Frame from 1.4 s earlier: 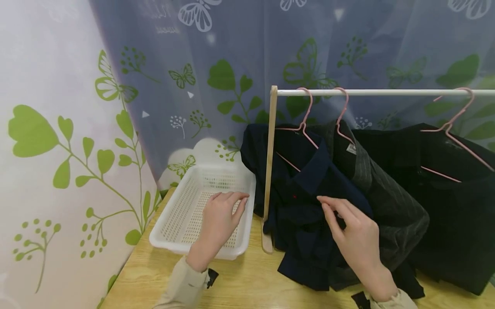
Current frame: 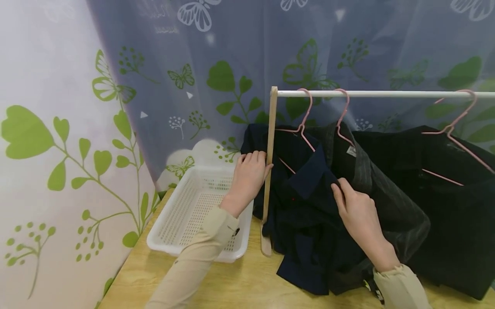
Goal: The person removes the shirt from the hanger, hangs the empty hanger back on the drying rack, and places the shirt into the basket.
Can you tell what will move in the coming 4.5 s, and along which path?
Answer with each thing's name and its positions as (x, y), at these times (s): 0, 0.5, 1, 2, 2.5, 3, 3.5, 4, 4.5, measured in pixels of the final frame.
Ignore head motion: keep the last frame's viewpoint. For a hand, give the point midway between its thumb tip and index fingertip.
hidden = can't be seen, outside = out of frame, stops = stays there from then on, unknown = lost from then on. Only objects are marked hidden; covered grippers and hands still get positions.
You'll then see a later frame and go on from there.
navy blue shirt: (307, 208) (307, 208) (312, 206) (324, 222) (327, 238) (331, 247) (331, 254) stops
pink wire hanger: (299, 142) (298, 142) (310, 137) (351, 174) (358, 199) (361, 210) (339, 223) (343, 218) (339, 214)
left hand: (268, 162) (267, 161) (267, 161) (267, 161) (267, 160) (267, 160) (268, 161) (264, 185) (260, 204)
right hand: (331, 188) (331, 184) (346, 182) (382, 224) (391, 248) (400, 261) (389, 269) (391, 264) (391, 252)

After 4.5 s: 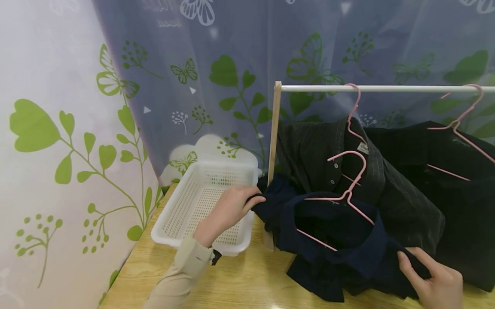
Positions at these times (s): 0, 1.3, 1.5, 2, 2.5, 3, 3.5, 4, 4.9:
navy blue shirt: (334, 247) (307, 248) (305, 247) (302, 247) (303, 245) (306, 245) (306, 242) (304, 241) (311, 239)
pink wire hanger: (342, 209) (303, 221) (300, 219) (297, 219) (296, 214) (300, 213) (299, 206) (293, 209) (278, 201)
left hand: (263, 200) (233, 233) (230, 233) (228, 232) (238, 229) (244, 228) (246, 216) (256, 209) (255, 196)
right hand: (394, 247) (359, 233) (356, 233) (351, 231) (352, 226) (356, 223) (354, 220) (348, 221) (370, 206)

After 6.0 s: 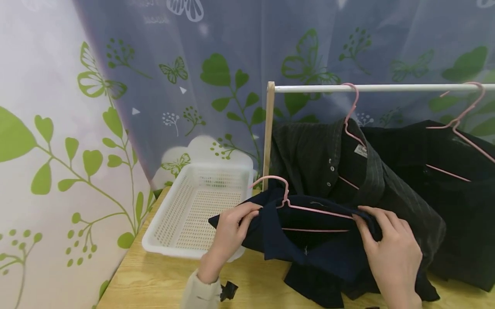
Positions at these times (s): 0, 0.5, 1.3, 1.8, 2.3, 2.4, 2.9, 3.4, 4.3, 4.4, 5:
navy blue shirt: (308, 247) (314, 247) (319, 245) (320, 245) (316, 247) (314, 247) (313, 250) (312, 254) (307, 258) stops
pink wire hanger: (286, 211) (284, 209) (272, 208) (268, 209) (262, 209) (263, 209) (266, 210) (275, 216) (290, 221) (295, 220) (350, 214)
left hand: (261, 208) (258, 206) (254, 204) (256, 205) (254, 205) (255, 204) (256, 202) (266, 206) (276, 209) (273, 209) (260, 208)
right hand: (352, 210) (371, 213) (379, 211) (383, 217) unknown

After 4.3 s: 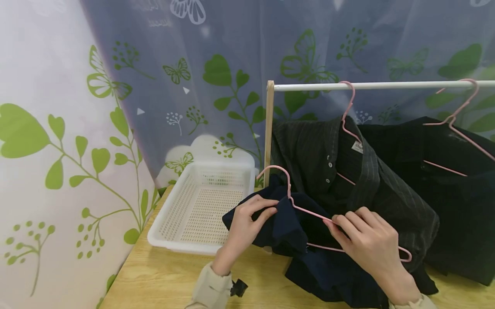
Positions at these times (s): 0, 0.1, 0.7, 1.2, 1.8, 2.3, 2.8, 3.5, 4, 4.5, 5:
navy blue shirt: (306, 251) (305, 252) (307, 251) (306, 246) (304, 243) (304, 243) (303, 243) (302, 243) stops
pink wire hanger: (289, 215) (294, 214) (347, 208) (402, 202) (364, 156) (319, 134) (304, 143) (294, 140) stops
left hand: (275, 204) (273, 204) (261, 204) (247, 197) (253, 200) (255, 203) stops
right hand: (330, 218) (335, 217) (390, 217) (443, 224) (401, 171) (346, 147) (332, 156) (331, 188) (313, 239) (319, 245) (323, 242)

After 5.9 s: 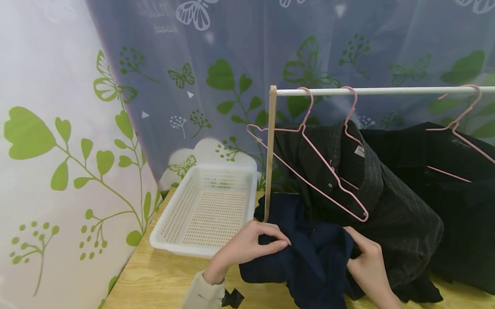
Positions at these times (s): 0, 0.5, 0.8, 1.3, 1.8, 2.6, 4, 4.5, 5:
navy blue shirt: (305, 252) (298, 248) (299, 250) (296, 253) (295, 253) (293, 258) (290, 259) (292, 255) (295, 243)
left hand: (286, 238) (282, 214) (286, 223) (281, 225) (292, 239) (291, 253) (282, 258) (283, 250) (276, 223)
right hand: (327, 235) (306, 219) (300, 225) (281, 214) (284, 220) (296, 267) (295, 258) (302, 250) (302, 226)

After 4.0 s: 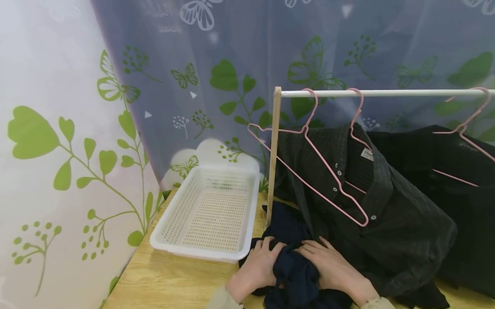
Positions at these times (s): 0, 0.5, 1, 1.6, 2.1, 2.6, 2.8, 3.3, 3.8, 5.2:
navy blue shirt: (292, 262) (295, 258) (298, 246) (242, 219) (232, 225) (232, 229) (234, 229) (240, 234) (236, 230) (223, 218)
left hand: (285, 260) (285, 253) (279, 225) (217, 189) (199, 201) (201, 215) (202, 213) (252, 227) (286, 274) (215, 193)
right hand: (297, 261) (305, 253) (306, 229) (254, 187) (224, 208) (232, 219) (246, 212) (276, 211) (274, 215) (243, 204)

